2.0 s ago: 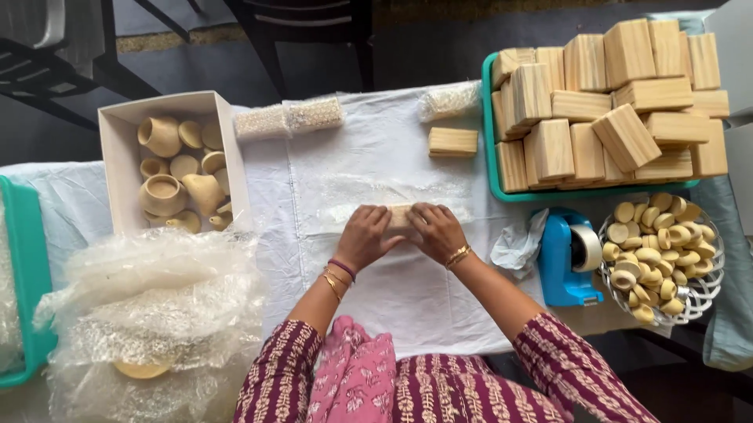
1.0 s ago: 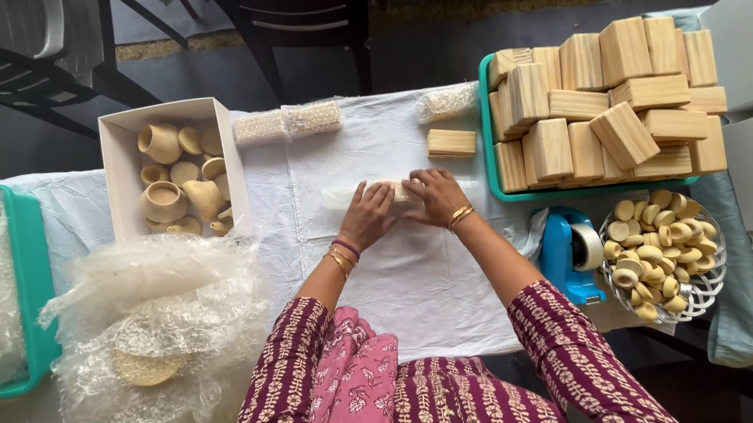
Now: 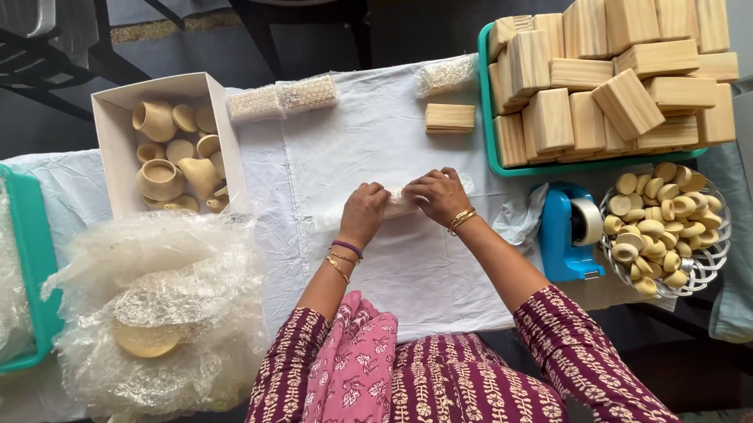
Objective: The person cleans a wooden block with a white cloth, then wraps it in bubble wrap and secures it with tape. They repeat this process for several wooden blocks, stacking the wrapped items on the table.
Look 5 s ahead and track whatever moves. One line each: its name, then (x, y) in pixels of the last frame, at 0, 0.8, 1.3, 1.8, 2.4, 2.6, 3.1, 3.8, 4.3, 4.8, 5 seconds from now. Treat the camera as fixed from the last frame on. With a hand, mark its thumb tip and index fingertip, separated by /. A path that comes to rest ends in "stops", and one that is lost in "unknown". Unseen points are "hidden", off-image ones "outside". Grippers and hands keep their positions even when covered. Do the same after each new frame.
left hand: (388, 202)/(390, 196) (385, 218)/(397, 198) (388, 216)/(397, 197) (390, 217)/(399, 200) (387, 216)/(397, 198) (388, 216)/(398, 198) stops
right hand: (415, 200)/(406, 193) (427, 206)/(415, 202) (610, 256)/(619, 255) (610, 263)/(613, 264) (596, 258)/(599, 258) (595, 278)/(593, 277) (483, 264)/(482, 261) (416, 200)/(430, 199) (421, 204)/(440, 206) (424, 212)/(411, 199) (425, 208)/(409, 188)

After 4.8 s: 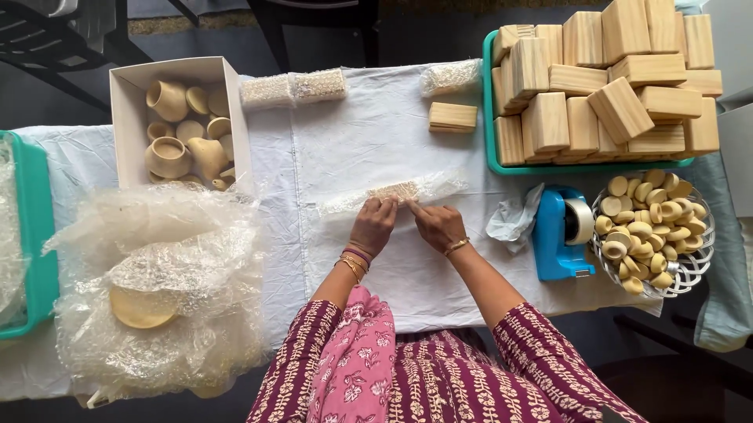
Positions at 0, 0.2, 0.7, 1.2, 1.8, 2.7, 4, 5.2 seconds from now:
wooden block in bubble wrap: (393, 192) (395, 194) (399, 194) (396, 195) (390, 193) (392, 198) (397, 194) (377, 210)
left hand: (388, 215)/(395, 194) (389, 216)/(397, 197) (386, 217)/(398, 197) (384, 213)/(396, 197) (380, 212)/(391, 195) (384, 209)/(386, 201) (388, 213)/(389, 196) (385, 200)/(388, 209)
right hand: (419, 212)/(407, 198) (420, 208)/(406, 188) (479, 233)/(482, 217) (606, 255)/(608, 257) (571, 259)/(573, 259) (521, 280)/(520, 277) (394, 206)/(417, 214) (386, 232)/(388, 210)

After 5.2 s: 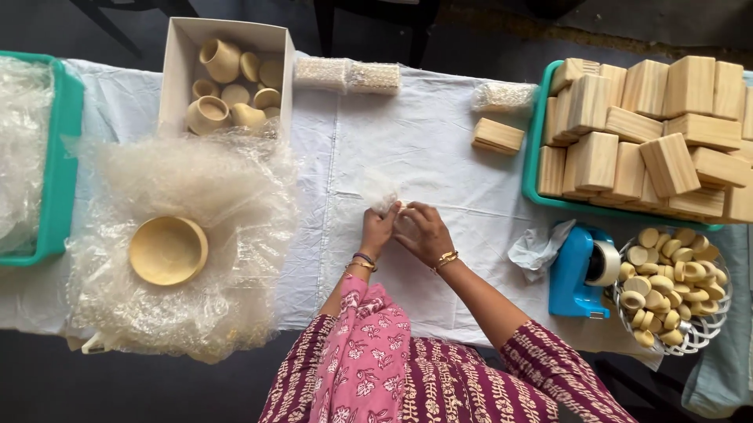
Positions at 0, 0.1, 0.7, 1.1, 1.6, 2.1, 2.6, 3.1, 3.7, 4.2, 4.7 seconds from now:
wooden block in bubble wrap: (392, 211) (389, 208) (390, 214) (376, 206) (372, 203) (371, 209) (402, 219) (414, 221) (435, 238) (430, 235) (431, 231)
left hand: (400, 204)/(401, 213) (395, 205)/(395, 205) (372, 216)/(376, 207) (373, 202)/(375, 195) (360, 189)/(364, 187) (364, 197)/(353, 192) (394, 208)/(393, 203) (402, 228)/(400, 210) (417, 239)/(426, 219) (416, 243)/(430, 229) (424, 255)/(421, 239)
right hand: (398, 234)/(404, 213) (400, 237)/(402, 214) (398, 220)/(404, 205) (390, 219)/(384, 208) (396, 228)/(376, 217) (391, 230)/(382, 210) (394, 228)/(407, 197) (412, 234)/(422, 202) (453, 230)/(462, 215) (436, 243)/(442, 225) (456, 199)/(465, 183)

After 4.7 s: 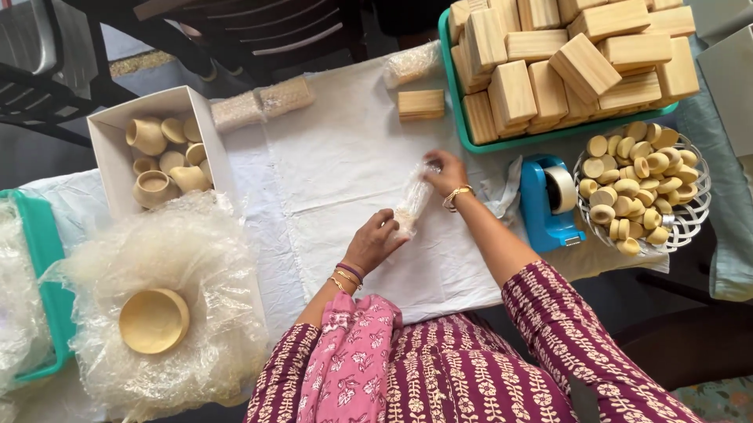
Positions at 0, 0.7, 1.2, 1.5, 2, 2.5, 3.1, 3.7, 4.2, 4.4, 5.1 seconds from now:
wooden block in bubble wrap: (407, 214) (403, 226) (405, 218) (403, 217) (405, 213) (409, 210) (402, 210) (400, 209) (395, 207) (396, 203) (391, 208)
left hand: (404, 241)/(396, 226) (394, 223)/(387, 208) (400, 207)/(396, 203) (399, 206)/(386, 187) (399, 187)/(394, 182) (412, 185)/(414, 178) (403, 219)/(408, 207) (404, 226)/(409, 213) (402, 242)/(407, 218) (401, 239)/(407, 219) (388, 231)/(390, 214)
right hand: (425, 174)/(429, 155) (408, 226)/(417, 224) (410, 214)/(414, 213) (410, 212)/(417, 199) (401, 238)/(395, 217) (405, 242)/(395, 222) (403, 233)/(400, 222) (406, 225)/(411, 218) (406, 219)/(407, 197) (414, 225)/(405, 210) (416, 225)/(399, 218)

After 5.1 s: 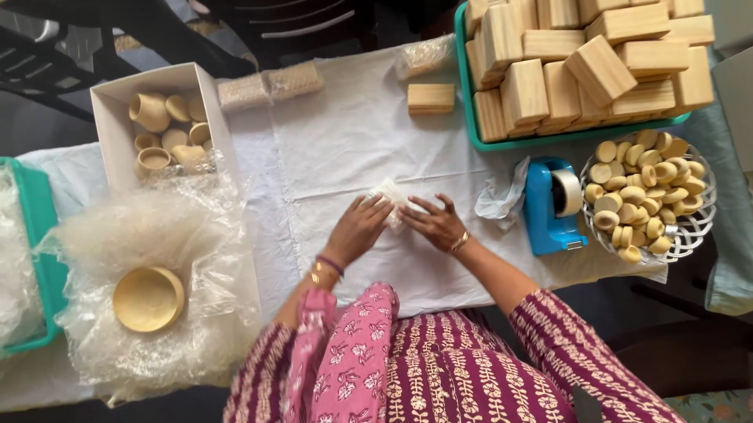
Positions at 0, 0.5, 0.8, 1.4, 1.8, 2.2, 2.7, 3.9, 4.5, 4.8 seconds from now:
wooden block in bubble wrap: (392, 202) (400, 205) (397, 208) (406, 205) (403, 206) (407, 206) (408, 208) (408, 200) (401, 200) (400, 201)
left hand: (387, 224)/(391, 208) (401, 216)/(400, 201) (399, 219)/(401, 199) (406, 216)/(410, 193) (405, 217)/(410, 192) (410, 217)/(414, 191) (409, 222)/(410, 190) (408, 213)/(410, 183) stops
right hand: (415, 220)/(399, 212) (421, 212)/(402, 206) (491, 225)/(489, 220) (576, 237)/(580, 235) (586, 256)/(584, 254) (572, 261)/(568, 258) (433, 226)/(433, 229) (415, 208)/(414, 208) (538, 206)/(537, 202) (575, 225)/(581, 225)

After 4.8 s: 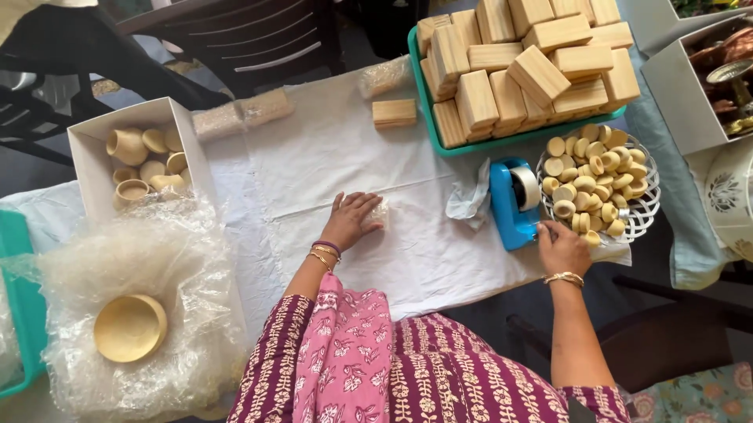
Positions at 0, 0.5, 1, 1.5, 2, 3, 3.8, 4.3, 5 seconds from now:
left hand: (381, 225)/(379, 197) (377, 227)/(374, 200) (377, 226)/(374, 199) (382, 229)/(374, 192) (382, 231)/(377, 193) (384, 233)/(376, 199) (378, 246)/(358, 201) (375, 237)/(369, 208) (365, 215)/(359, 197)
right hand: (540, 224)/(546, 224) (553, 236)/(559, 232) (537, 255)/(536, 252) (401, 224)/(402, 223) (382, 214)/(385, 211) (394, 227)/(393, 209) (396, 235)/(388, 203) (391, 232)/(379, 204) (369, 231)/(375, 197)

